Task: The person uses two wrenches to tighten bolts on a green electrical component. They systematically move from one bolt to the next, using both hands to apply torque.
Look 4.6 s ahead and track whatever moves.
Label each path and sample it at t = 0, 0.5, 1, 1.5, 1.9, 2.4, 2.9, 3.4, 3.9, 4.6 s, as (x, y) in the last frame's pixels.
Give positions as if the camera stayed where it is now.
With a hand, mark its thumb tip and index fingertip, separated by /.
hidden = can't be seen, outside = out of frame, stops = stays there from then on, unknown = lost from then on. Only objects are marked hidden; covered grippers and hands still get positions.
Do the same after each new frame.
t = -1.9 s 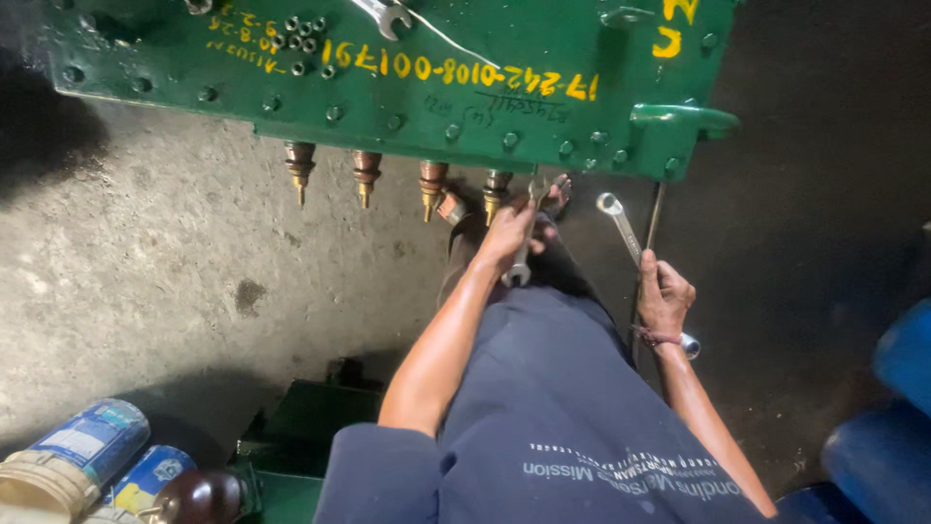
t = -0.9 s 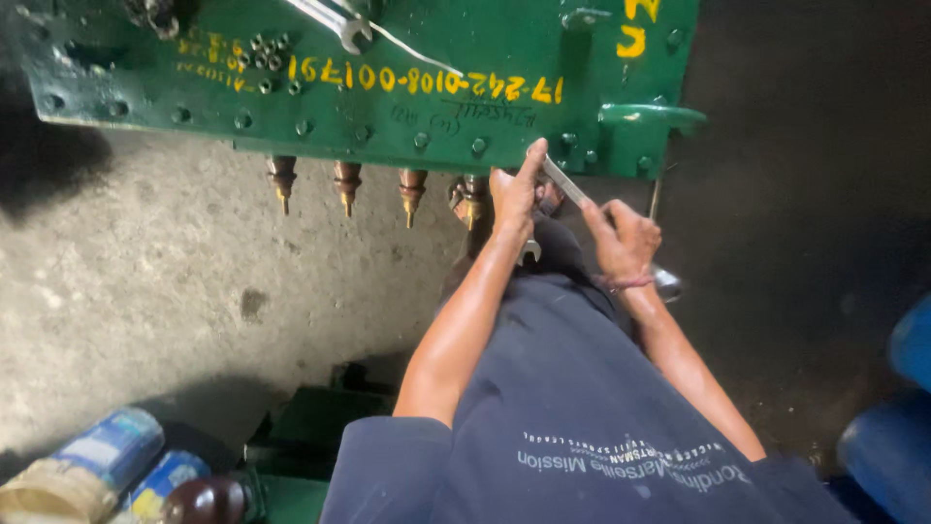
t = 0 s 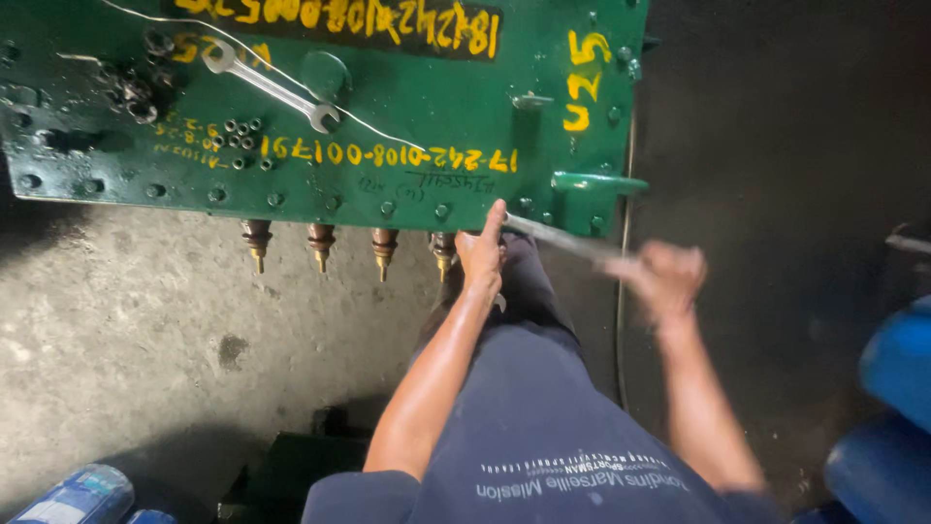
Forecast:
long silver ring wrench: (594, 252) (604, 208) (606, 191) (612, 202) (597, 239) (571, 271) (616, 216) (470, 184) (479, 185) (507, 146)
silver open-end wrench: (498, 277) (496, 280) (497, 274) (497, 274) (498, 272) (509, 271) (466, 231) (516, 246) (532, 252) (545, 224)
left hand: (500, 205)/(491, 209) (502, 202)/(497, 209) (502, 198)/(496, 200) (506, 194)/(505, 203) (510, 205)/(507, 201) (507, 225)/(509, 212) (501, 219)/(505, 210) (520, 204)/(532, 201) (521, 206)/(526, 200) (534, 173)/(546, 181)
right hand: (595, 265)/(642, 268) (619, 238)/(657, 230) (618, 226)/(654, 223) (622, 222)/(664, 213) (571, 236)/(603, 252) (565, 260)/(577, 283) (584, 232)/(631, 244) (454, 188)/(486, 184) (467, 189)/(494, 186) (489, 154)/(527, 158)

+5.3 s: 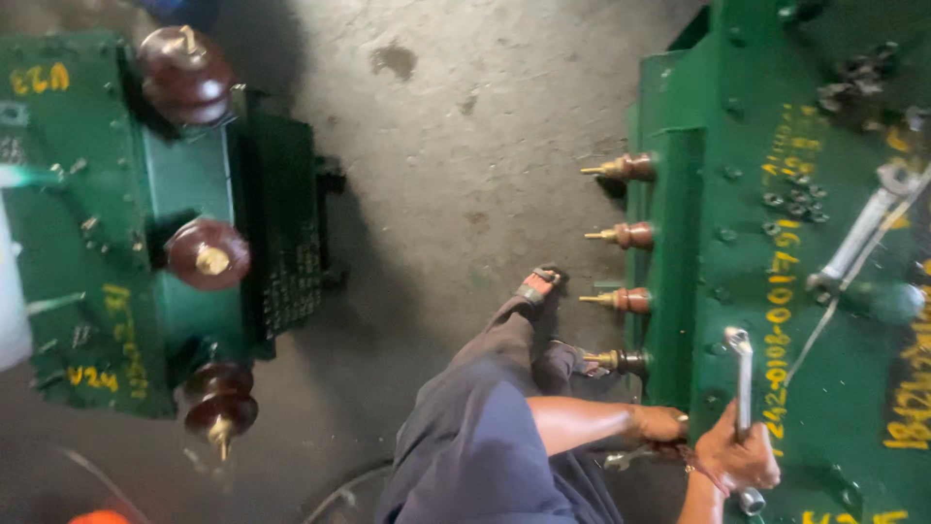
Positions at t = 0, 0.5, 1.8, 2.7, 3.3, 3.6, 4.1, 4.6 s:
long silver ring wrench: (745, 416) (744, 421) (681, 506) (652, 518) (665, 499) (665, 486) (668, 485) (679, 494)
silver open-end wrench: (650, 448) (650, 450) (589, 439) (598, 441) (600, 388) (608, 366) (609, 352) (621, 406)
left hand: (707, 441)/(703, 461) (708, 447)/(702, 462) (624, 427)/(644, 418) (635, 423)/(650, 415) (629, 400)/(642, 396) (637, 389)/(643, 391) (626, 382)/(641, 387) (656, 400)/(673, 389)
right hand: (729, 405)/(728, 444) (730, 407)/(727, 447) (676, 503)/(659, 520) (653, 516)/outside (669, 500)/(669, 519) (667, 496)/(661, 509) (673, 496)/(663, 508) (682, 504)/(670, 514)

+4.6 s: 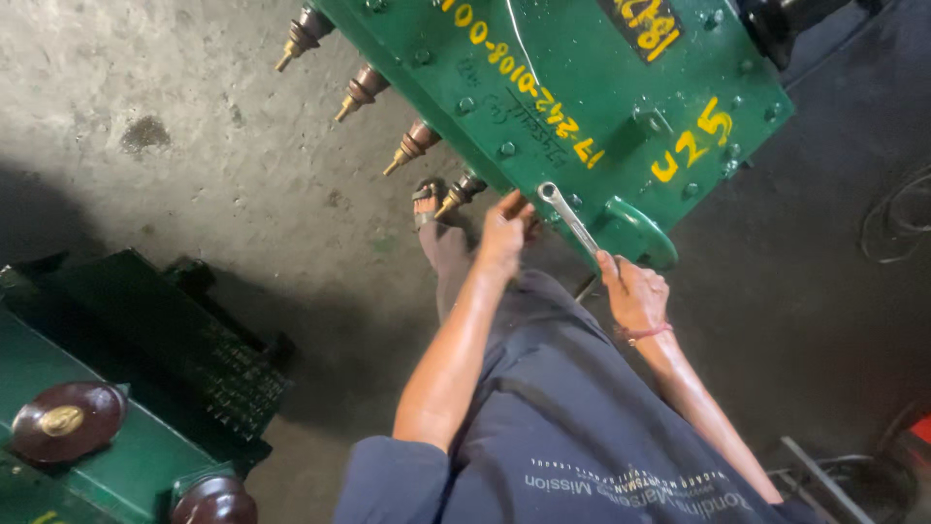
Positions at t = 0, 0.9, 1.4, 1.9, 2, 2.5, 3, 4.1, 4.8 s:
long silver ring wrench: (598, 255) (607, 252) (600, 233) (603, 214) (606, 212) (609, 201) (616, 192) (510, 147) (515, 160)
silver open-end wrench: (512, 233) (533, 242) (531, 232) (529, 206) (537, 207) (537, 194) (531, 182) (522, 217) hidden
left hand: (530, 202)/(535, 183) (542, 209)/(539, 186) (531, 194)/(530, 174) (542, 180)/(543, 160) (545, 176)/(546, 155) (547, 167)/(549, 148) (549, 161)/(551, 142) (547, 196)/(553, 182) (552, 197)/(560, 184)
right hand: (603, 259)/(608, 276) (608, 250)/(616, 275) (607, 242)/(604, 242) (610, 217)/(615, 230) (609, 214)/(612, 227) (603, 193)/(607, 207) (600, 187)/(609, 204) (498, 152)/(534, 162) (503, 165)/(537, 173)

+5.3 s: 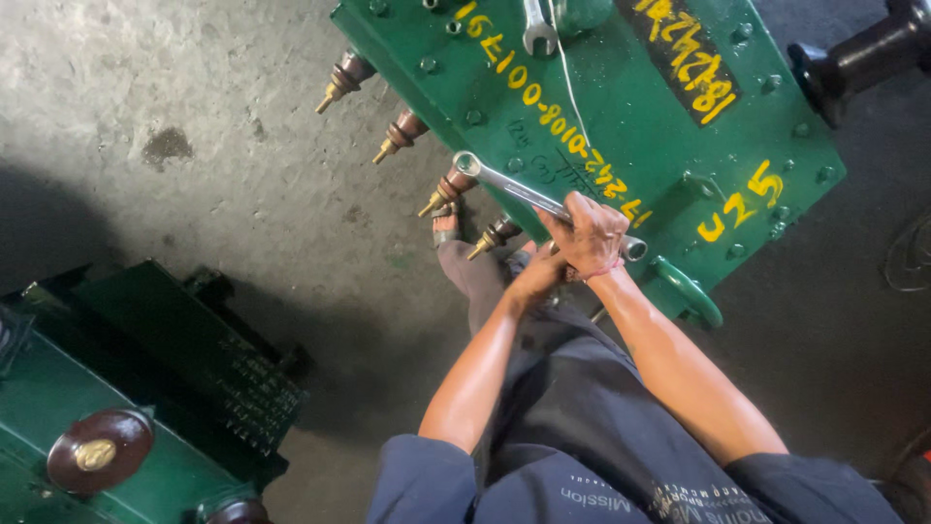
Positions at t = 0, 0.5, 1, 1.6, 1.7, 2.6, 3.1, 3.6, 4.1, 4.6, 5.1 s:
long silver ring wrench: (550, 205) (543, 208) (533, 208) (535, 202) (539, 197) (555, 180) (556, 181) (553, 191) (555, 195) (554, 197) (586, 266)
silver open-end wrench: hidden hidden (542, 285) (547, 278) (548, 276) (560, 257) (576, 262) (568, 262) (573, 271) (417, 232) (418, 71)
left hand: (585, 241)/(593, 230) (572, 242)/(570, 225) (561, 239)/(567, 225) (559, 239)/(566, 224) (564, 231)/(569, 217) (581, 210)/(586, 201) (582, 208)/(588, 191) (581, 221)/(589, 210) (585, 226)/(591, 215) (438, 206)/(436, 206) (466, 33)/(443, 9)
right hand: (536, 212)/(571, 222) (531, 213)/(563, 220) (523, 212)/(554, 220) (525, 205)/(554, 213) (527, 201)/(556, 208) (537, 183)/(569, 193) (539, 184)/(572, 193) (538, 197)/(573, 208) (538, 201)/(574, 211) (536, 202)/(572, 213) (567, 265)/(594, 284)

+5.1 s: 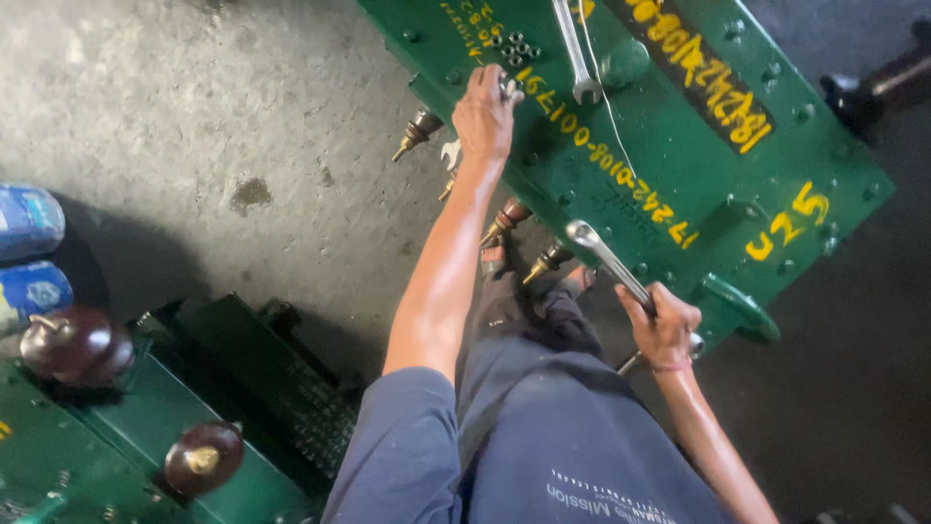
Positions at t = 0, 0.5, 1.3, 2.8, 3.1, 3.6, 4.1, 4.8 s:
long silver ring wrench: (637, 288) (658, 395) (707, 419) (671, 382) (685, 382) (707, 360) (701, 368) (694, 379)
silver open-end wrench: (477, 124) (513, 301) (598, 367) (632, 346) (632, 350) (633, 351) (627, 349) (621, 342)
small steel hex nut: (515, 96) hidden hidden (523, 75) (523, 75) (523, 75) (523, 75) hidden
left hand: (519, 90)/(500, 72) (548, 241)/(551, 259) (592, 302)/(616, 322) (650, 297)/(639, 283) (660, 295)/(650, 294) (653, 291)/(644, 292) (648, 292)/(636, 288) (646, 291)/(637, 274)
right hand: (619, 288)/(645, 305) (660, 391)/(657, 421) (680, 425)/(695, 438) (683, 379)/(680, 404) (691, 374)/(698, 410) (693, 350)/(728, 380) (694, 357)/(715, 392) (688, 370)/(699, 397)

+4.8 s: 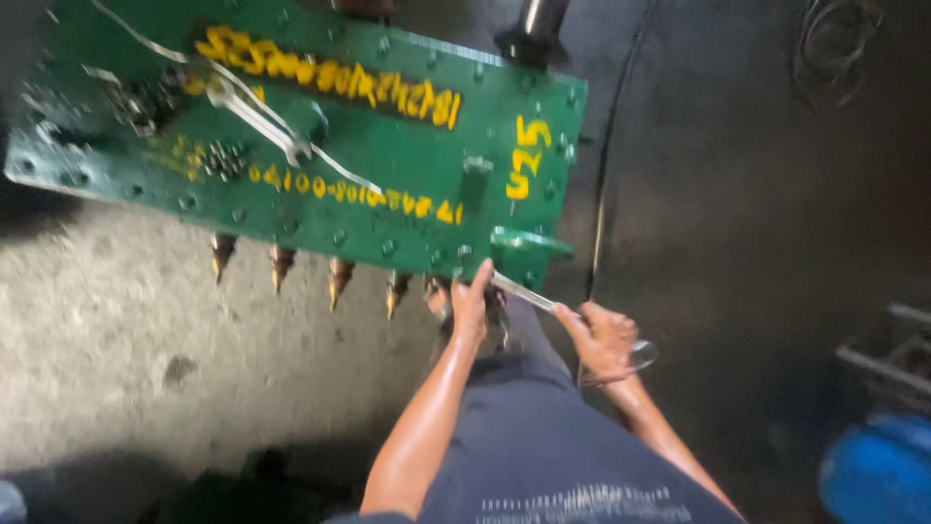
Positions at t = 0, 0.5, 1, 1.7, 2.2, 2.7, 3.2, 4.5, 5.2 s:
long silver ring wrench: (566, 313) (547, 332) (560, 323) (585, 274) (555, 288) (565, 252) (576, 242) (571, 253) (573, 243)
silver open-end wrench: (499, 317) (500, 315) (509, 313) (500, 290) (532, 284) (499, 263) (502, 257) (511, 264) (517, 262)
left hand: (489, 265)/(481, 254) (491, 262)/(486, 255) (502, 262)/(496, 254) (504, 278)/(498, 261) (505, 264)/(489, 249) (486, 241)/(486, 236) (484, 226)/(496, 234) stops
right hand: (554, 309)/(582, 325) (552, 310)/(568, 330) (555, 312)/(581, 336) (576, 272)/(605, 276) (556, 285)/(572, 302) (559, 247)/(582, 262) (565, 238)/(590, 253) (566, 251)/(592, 267) (565, 240)/(590, 256)

